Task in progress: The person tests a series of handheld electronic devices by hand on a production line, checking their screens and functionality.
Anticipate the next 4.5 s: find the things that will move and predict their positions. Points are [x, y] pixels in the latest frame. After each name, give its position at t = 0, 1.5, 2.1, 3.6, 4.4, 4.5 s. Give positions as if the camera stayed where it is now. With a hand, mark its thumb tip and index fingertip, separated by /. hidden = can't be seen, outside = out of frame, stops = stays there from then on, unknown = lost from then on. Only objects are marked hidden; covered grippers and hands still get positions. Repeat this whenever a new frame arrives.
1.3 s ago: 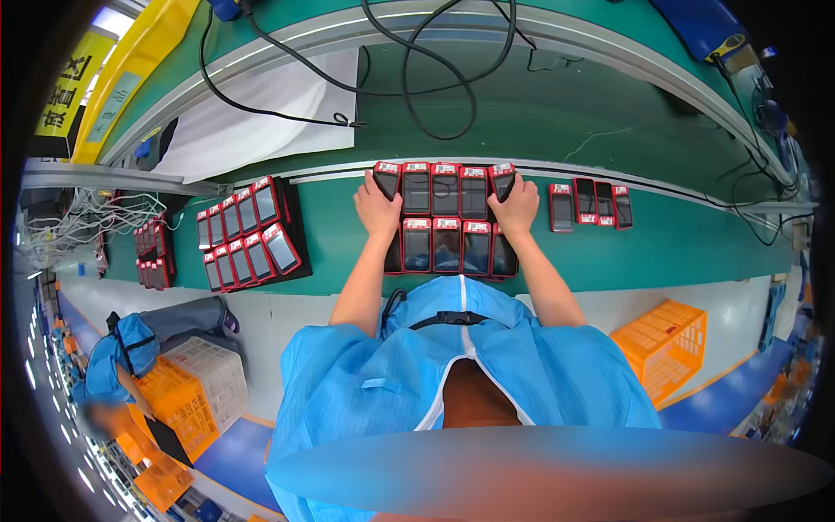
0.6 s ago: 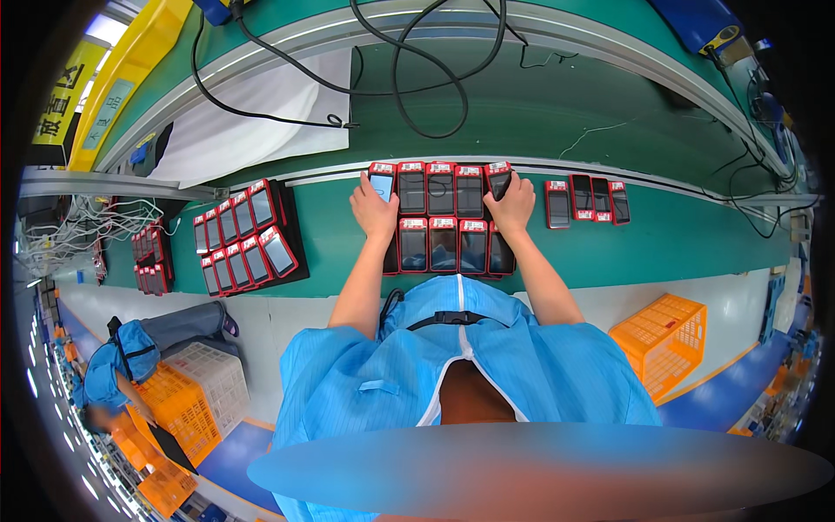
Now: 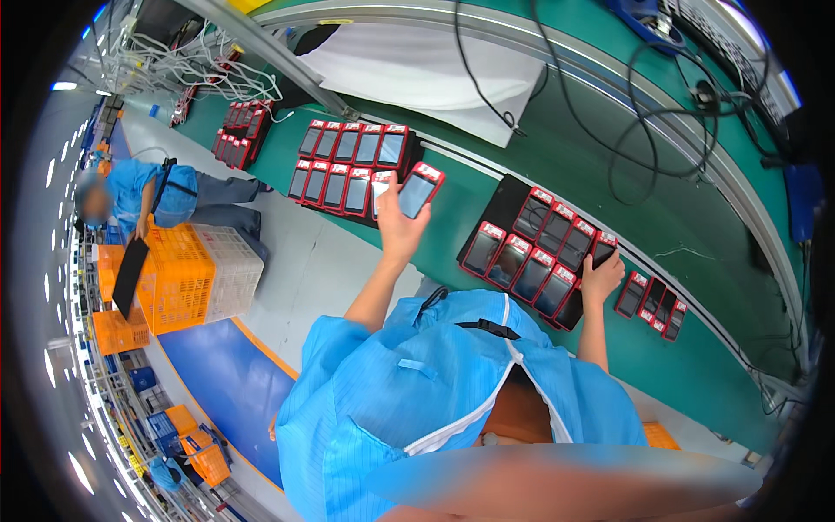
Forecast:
red handheld device: [417, 191] [181, 177] [183, 138] [159, 105] stops
white charging cable: hidden hidden [273, 82] [188, 115] stops
left hand: [426, 206]/[393, 173] [192, 184]/[199, 172] [194, 145]/[198, 136] [172, 111]/[183, 97] stops
right hand: [589, 257]/[617, 250] [196, 160]/[200, 168] [259, 96]/[263, 94] [179, 112]/[182, 116] stops

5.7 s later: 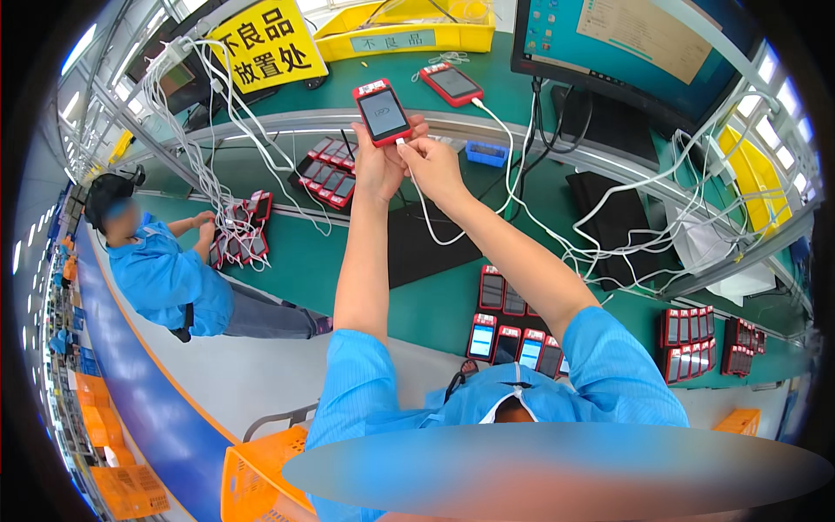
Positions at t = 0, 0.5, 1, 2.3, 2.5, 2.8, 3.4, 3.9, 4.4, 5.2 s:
red handheld device: [382, 112] [387, 94] [393, 90] hidden hidden hidden hidden hidden hidden hidden
white charging cable: [445, 243] [430, 221] [427, 212] hidden hidden hidden hidden hidden hidden hidden
left hand: [350, 122]/[405, 110] [356, 99]/[396, 106] [323, 188]/[364, 183] [717, 374]/[716, 371] [729, 341]/[727, 327] [727, 343]/[728, 314] [723, 332]/[723, 316] stops
right hand: [399, 146]/[400, 157] [393, 121]/[390, 134] [437, 187]/[443, 168] [727, 395]/[726, 393] [743, 376]/[742, 374] [747, 349]/[748, 346] [737, 341]/[741, 331] stops

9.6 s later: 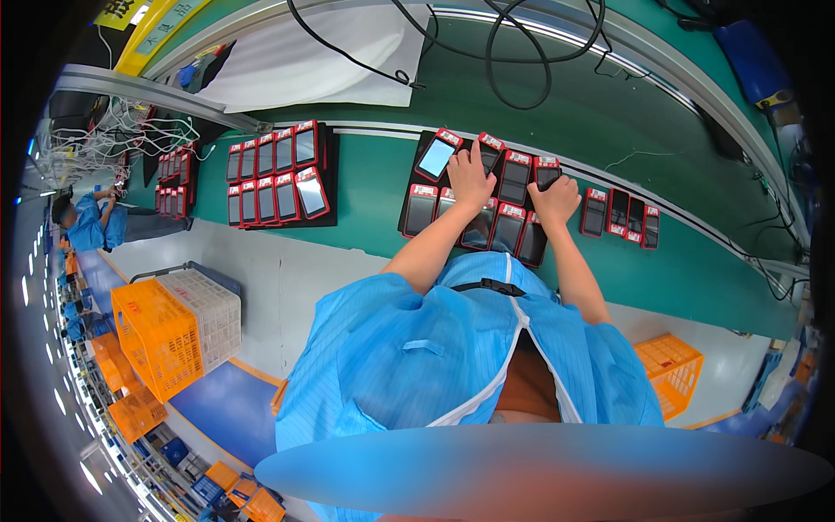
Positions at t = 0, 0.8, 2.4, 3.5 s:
left hand: [490, 175]/[475, 140] [487, 174]/[472, 140] [427, 211]/[403, 184] [426, 219]/[406, 191]

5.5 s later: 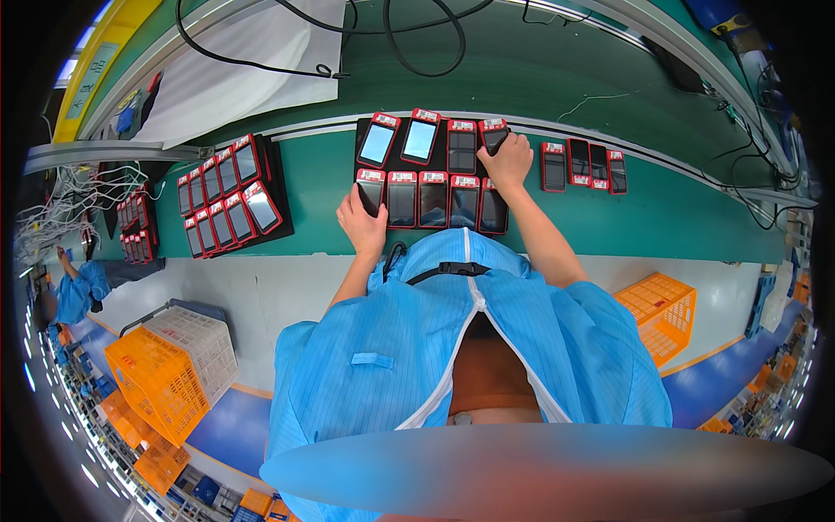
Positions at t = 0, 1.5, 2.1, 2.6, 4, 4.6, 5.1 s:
right hand: [482, 149]/[507, 142] [482, 149]/[508, 142] [484, 149]/[509, 142] [481, 148]/[506, 141] [482, 149]/[506, 142] [481, 149]/[506, 141] [484, 201]/[516, 175]

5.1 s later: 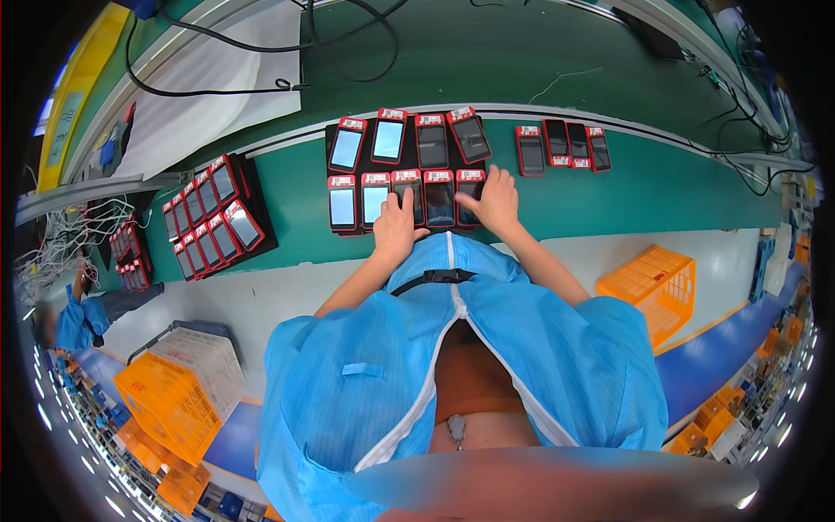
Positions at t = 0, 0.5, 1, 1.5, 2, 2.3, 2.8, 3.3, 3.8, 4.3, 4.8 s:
left hand: [426, 232]/[408, 191] [419, 226]/[414, 191] [419, 220]/[407, 175] stops
right hand: [463, 194]/[493, 164] [465, 219]/[490, 173] unknown

